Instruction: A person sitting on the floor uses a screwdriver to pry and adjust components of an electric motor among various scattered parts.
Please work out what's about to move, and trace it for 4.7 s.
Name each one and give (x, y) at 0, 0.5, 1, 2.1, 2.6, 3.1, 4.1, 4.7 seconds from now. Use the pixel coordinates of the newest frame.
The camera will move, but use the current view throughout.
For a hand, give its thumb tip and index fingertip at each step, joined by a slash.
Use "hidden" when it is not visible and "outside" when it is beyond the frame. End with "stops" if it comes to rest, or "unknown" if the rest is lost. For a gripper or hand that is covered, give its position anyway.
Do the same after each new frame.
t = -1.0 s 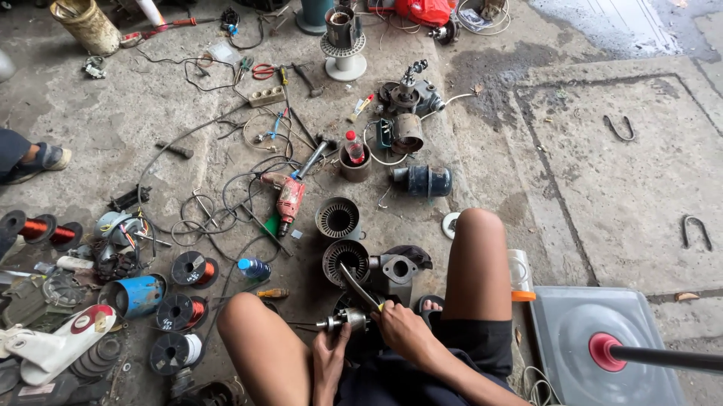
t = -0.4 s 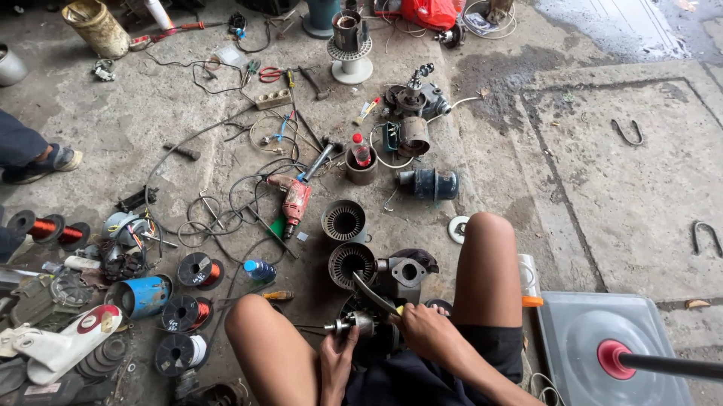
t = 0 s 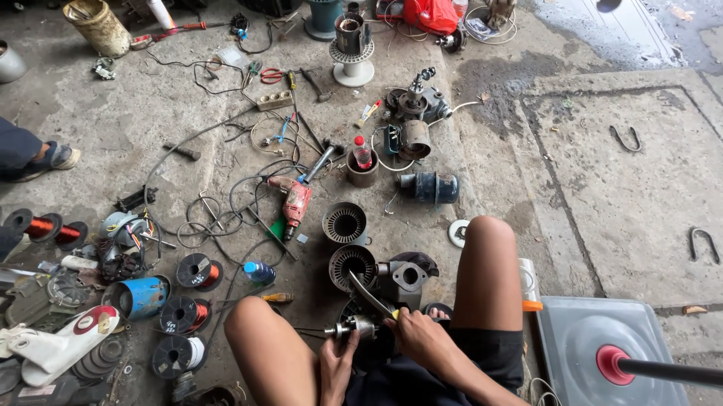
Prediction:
curved metal blade tool with yellow handle: (375, 301) (379, 308) (384, 313) (374, 298) (374, 296) (380, 300) (400, 332) (389, 329)
left hand: (356, 332)/(355, 341) (355, 332)/(356, 333) (355, 336)/(354, 334) (352, 337)/(359, 339) (353, 338)/(357, 334) (353, 336)/(356, 333) (358, 347)/(357, 342) (361, 347)/(360, 343)
right hand: (389, 321)/(408, 330) (395, 323)/(415, 332) (402, 331)/(424, 331) (388, 319)/(408, 328) (390, 319)/(410, 326) (395, 318)/(414, 327) (414, 350)/(441, 363) (401, 353)/(425, 361)

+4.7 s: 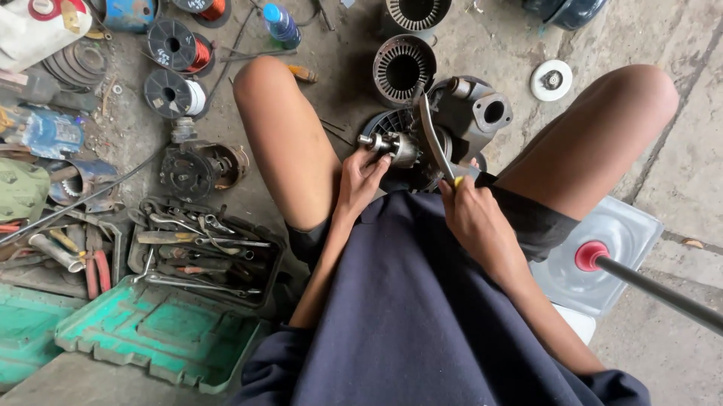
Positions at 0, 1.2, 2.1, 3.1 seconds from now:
metal motor rotor with shaft: (392, 147) (366, 130) stops
curved metal blade tool with yellow handle: (438, 151) (425, 129) (435, 142) (432, 127)
left hand: (392, 155)/(389, 151) (364, 123)/(362, 127) (360, 120)/(360, 122) (374, 132)/(372, 129)
right hand: (442, 181)/(461, 197) (436, 155)/(446, 168) (453, 155)/(462, 165) (444, 144)/(459, 155)

